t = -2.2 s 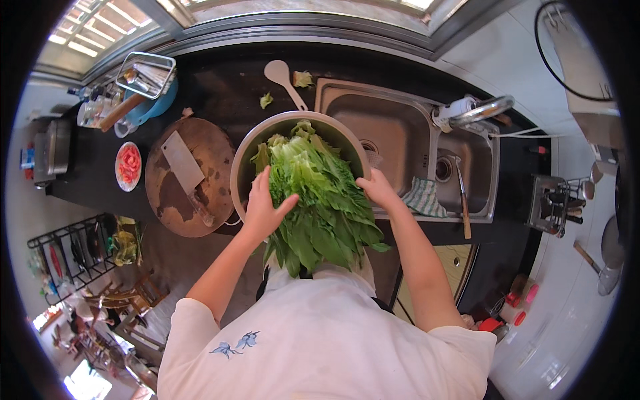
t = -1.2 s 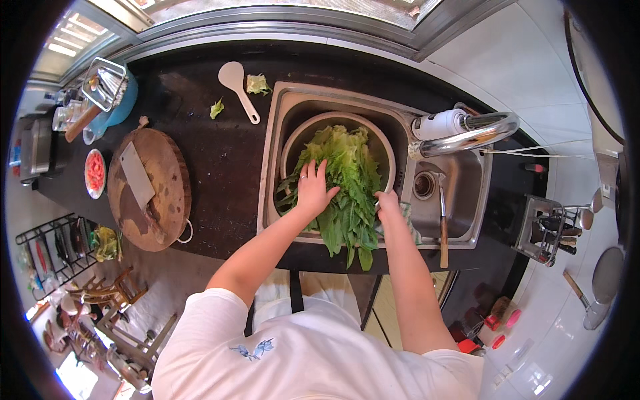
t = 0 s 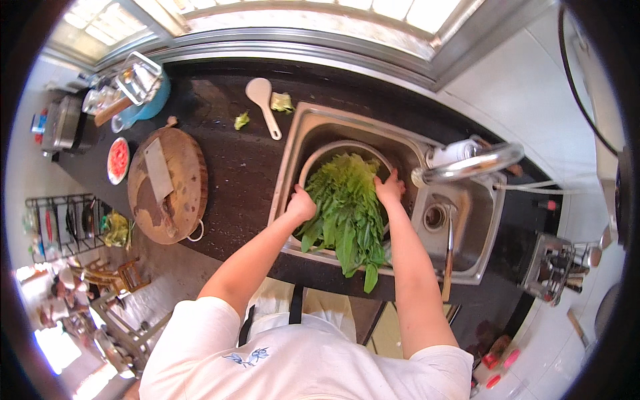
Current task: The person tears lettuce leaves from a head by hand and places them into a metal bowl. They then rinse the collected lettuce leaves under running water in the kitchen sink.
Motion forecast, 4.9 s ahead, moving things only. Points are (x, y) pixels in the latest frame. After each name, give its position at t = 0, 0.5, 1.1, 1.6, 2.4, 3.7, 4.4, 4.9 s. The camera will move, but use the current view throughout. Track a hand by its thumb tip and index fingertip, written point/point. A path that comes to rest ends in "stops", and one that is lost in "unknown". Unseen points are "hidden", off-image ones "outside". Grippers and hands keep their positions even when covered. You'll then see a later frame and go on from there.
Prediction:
large metal bowl: (346, 188) (345, 190) (256, 195) (262, 200) stops
pile of lettuce leaves: (347, 210) (341, 221) (249, 226) (261, 223) (147, 228) (135, 180) (136, 183) (139, 172)
left hand: (310, 205)/(297, 186) (291, 215)/(278, 191) (218, 223)/(197, 201) (252, 184)/(237, 175) (159, 210)/(161, 166) (150, 157)/(153, 128) (151, 168)/(149, 146) (157, 152)/(160, 129)
right hand: (376, 178)/(396, 167) (405, 180)/(418, 167) (313, 182)/(325, 166) (274, 194)/(304, 174) (166, 197)/(189, 173) (283, 156)/(291, 155) (167, 169)/(193, 162) (156, 172)/(169, 160)

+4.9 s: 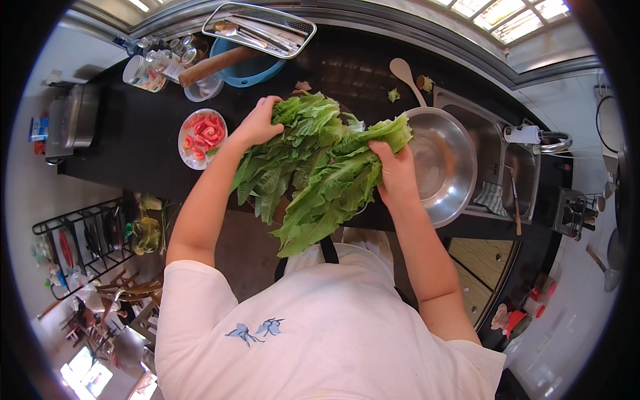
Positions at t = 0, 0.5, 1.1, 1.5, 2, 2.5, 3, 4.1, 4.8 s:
handful of lettuce leaves: (340, 182) (385, 184) (418, 180) (424, 185) (420, 196) (406, 185) (401, 177) (437, 189) (426, 169)
left hand: (282, 125)/(279, 99) (317, 86)/(299, 63) (438, 148)/(430, 143) (449, 187)/(440, 177) (438, 187)/(431, 182) (427, 184)/(422, 175) (427, 163)/(416, 144) (450, 194)/(448, 188) (429, 183)/(431, 164)
right hand: (372, 141)/(376, 129) (415, 137)/(414, 123) (450, 134)/(447, 129) (445, 139)/(440, 133) (448, 137)/(446, 147) (433, 131)/(437, 146) (443, 136)/(435, 133) (445, 154)/(452, 143) (438, 143)/(440, 140)

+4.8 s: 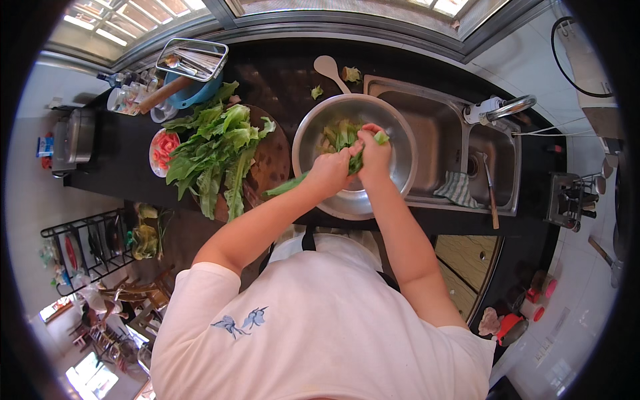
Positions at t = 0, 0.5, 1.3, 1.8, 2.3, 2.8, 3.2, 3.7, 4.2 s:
handful of lettuce leaves: (348, 160) (333, 171) (352, 159) (361, 162) (362, 160) (349, 158) (352, 169) (365, 164) (347, 159)
left hand: (353, 174)/(353, 154) (335, 125)/(331, 139) (352, 137)/(346, 139) (370, 157)/(368, 151) (370, 158)/(360, 163) (334, 120)/(340, 134) (341, 124)/(342, 134) (350, 135)/(350, 132) (354, 133)/(350, 133)
right hand: (360, 131)/(362, 128) (360, 141)/(368, 139) (338, 173)/(343, 171) (376, 129)/(379, 142) (378, 121)/(380, 134) (338, 163)/(341, 165) (369, 155)/(364, 171) (388, 139)/(365, 132) (355, 160)/(364, 142)

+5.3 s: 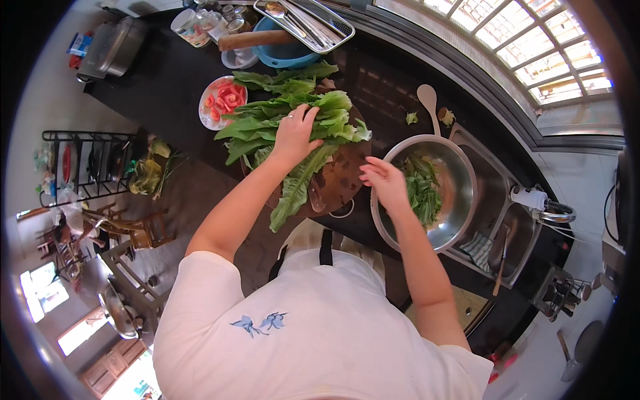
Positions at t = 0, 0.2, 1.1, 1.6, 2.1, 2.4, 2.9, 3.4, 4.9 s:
pile of lettuce leaves: (285, 125) (286, 119) (288, 127) (310, 121) stops
bunch of lettuce leaves: hidden hidden hidden (289, 147) (301, 145) (302, 144) (301, 139) (290, 138) (251, 121)
left hand: (318, 142)/(318, 114) (315, 142)/(322, 117) (303, 125)/(300, 101) (298, 142)/(309, 112) (321, 145)/(331, 123) (314, 133)/(322, 116) (310, 113)/(309, 103) (313, 126)/(316, 100) (282, 113)/(285, 89)
right hand: (371, 169)/(371, 158) (345, 140)/(359, 135) (349, 143)/(356, 133) (329, 134)/(335, 118) (343, 125)/(352, 104) (349, 154)/(352, 135) (333, 121)/(340, 114) (325, 99)/(325, 89) (365, 146)/(368, 143)

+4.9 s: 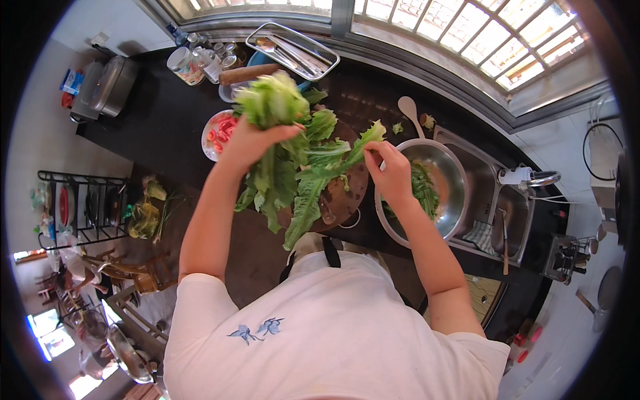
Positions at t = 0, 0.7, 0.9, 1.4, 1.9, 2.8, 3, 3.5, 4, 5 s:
bunch of lettuce leaves: (270, 140) (426, 176) (442, 197) (426, 204) (397, 199) (432, 215) (429, 217) (443, 217) (440, 211) (432, 204)
left hand: (298, 130)/(296, 110) (445, 197)/(450, 176) (450, 208)/(460, 192) (440, 212)/(441, 198) (435, 197)/(433, 192) (456, 181)/(447, 183) (449, 181)/(440, 177) (434, 166)/(421, 167) (458, 219)/(456, 215) (454, 174)/(451, 184)
right hand: (367, 154)/(369, 150) (435, 205)/(487, 170) (450, 197)/(484, 158) (474, 173)/(465, 176) (469, 173)/(460, 176) (418, 200)/(415, 186) (412, 198)/(416, 183) (458, 184)/(458, 177) (462, 186)/(460, 186) (430, 207)/(429, 196)

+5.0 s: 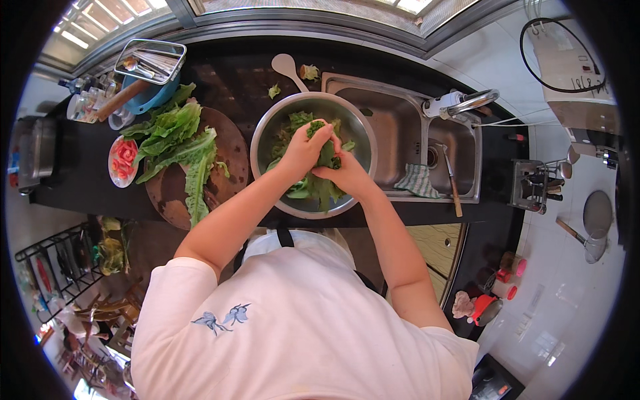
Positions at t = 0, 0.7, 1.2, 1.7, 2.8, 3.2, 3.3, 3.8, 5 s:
pile of lettuce leaves: (177, 138) (177, 138) (177, 138) (177, 138) (167, 141) (160, 137) (154, 138) (157, 137) (150, 176)
bunch of lettuce leaves: (320, 165) (326, 177) (347, 154) (341, 168) (317, 144) stops
left hand: (329, 125)/(330, 137) (298, 113)/(300, 127) (347, 167)/(344, 161) (328, 163)/(322, 163) (222, 150)/(211, 139) (192, 147)/(186, 134) (166, 142)/(159, 132) (178, 130)/(166, 111) (182, 159)/(182, 146)
right hand: (313, 170)/(314, 157) (333, 173)/(334, 169) (339, 143)/(335, 143) (361, 138)/(354, 146) (255, 146)/(253, 139) (205, 109)/(217, 95) (202, 112)/(209, 97) (209, 142)/(206, 137) (179, 125)/(182, 119)

